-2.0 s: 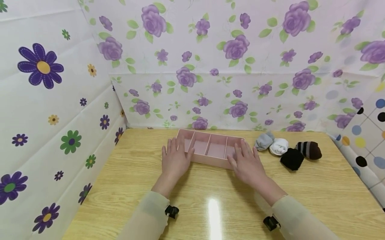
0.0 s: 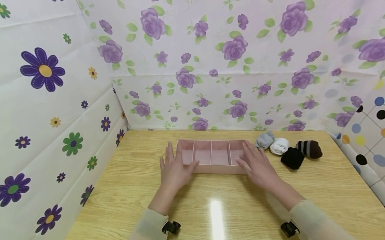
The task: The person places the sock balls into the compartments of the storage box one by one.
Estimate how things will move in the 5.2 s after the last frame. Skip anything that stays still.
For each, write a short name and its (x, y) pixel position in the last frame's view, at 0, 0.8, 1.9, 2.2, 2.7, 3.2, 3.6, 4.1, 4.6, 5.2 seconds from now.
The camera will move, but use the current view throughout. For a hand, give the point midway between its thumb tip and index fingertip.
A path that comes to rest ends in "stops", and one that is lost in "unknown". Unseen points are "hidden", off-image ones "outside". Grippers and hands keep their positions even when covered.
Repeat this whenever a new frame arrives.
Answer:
light gray sock ball: (265, 140) (265, 140) (264, 140) (264, 141) (264, 141) (264, 141) (263, 141) (262, 138) (258, 139) (247, 146)
right hand: (236, 150) (254, 141) (259, 137) (258, 138) (259, 138) (258, 140) (257, 139) (257, 137) (252, 138) (241, 143)

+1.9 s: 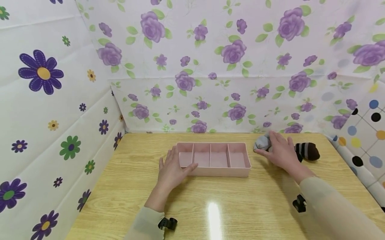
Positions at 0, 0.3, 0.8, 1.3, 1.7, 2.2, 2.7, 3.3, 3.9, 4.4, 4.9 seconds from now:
light gray sock ball: (263, 143) (263, 143) (262, 143) (263, 143) (261, 143) (261, 140) (257, 142) (246, 148) (239, 154) (237, 159) (237, 159)
right hand: (258, 140) (257, 140) (258, 140) (257, 142) (256, 141) (256, 139) (251, 141) (241, 146) (234, 151) (234, 151) (248, 147)

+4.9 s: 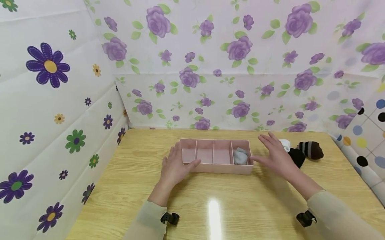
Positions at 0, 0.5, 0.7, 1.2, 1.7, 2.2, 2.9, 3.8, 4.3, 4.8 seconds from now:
white sock ball: (285, 145) (285, 145) (285, 145) (285, 145) (280, 147) (280, 147) (278, 146) (267, 140) (259, 140) (248, 140)
right hand: (251, 145) (267, 143) (271, 142) (275, 142) (275, 141) (273, 144) (272, 143) (259, 137) (252, 136) (242, 138)

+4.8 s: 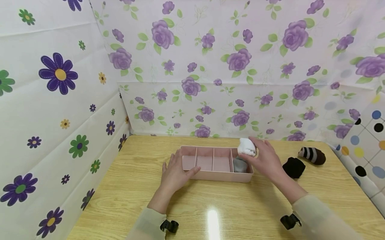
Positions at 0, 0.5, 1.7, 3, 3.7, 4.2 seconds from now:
white sock ball: (247, 147) (234, 151) (223, 159) (222, 165) stops
right hand: (242, 145) (228, 149) (217, 156) (248, 153) (272, 154) (283, 157)

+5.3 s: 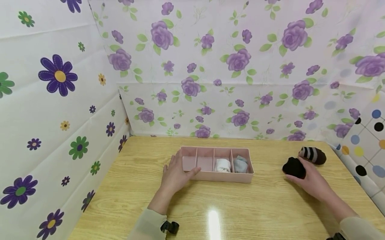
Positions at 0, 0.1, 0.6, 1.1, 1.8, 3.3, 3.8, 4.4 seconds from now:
black sock ball: (294, 168) (294, 168) (295, 169) (294, 168) (279, 161) (230, 153) (217, 153) (207, 155)
right hand: (287, 164) (287, 164) (287, 166) (287, 165) (272, 159) (226, 152) (213, 153) (204, 153)

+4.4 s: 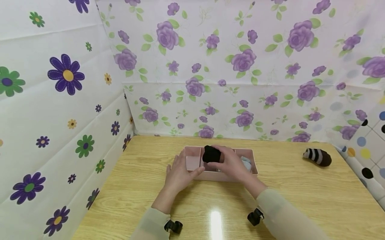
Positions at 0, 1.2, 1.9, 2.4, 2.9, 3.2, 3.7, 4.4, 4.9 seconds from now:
black sock ball: (211, 155) (206, 164) stops
right hand: (207, 153) (208, 154) (227, 156) (247, 155) (268, 154) (276, 154) (287, 152) (300, 149) (305, 150)

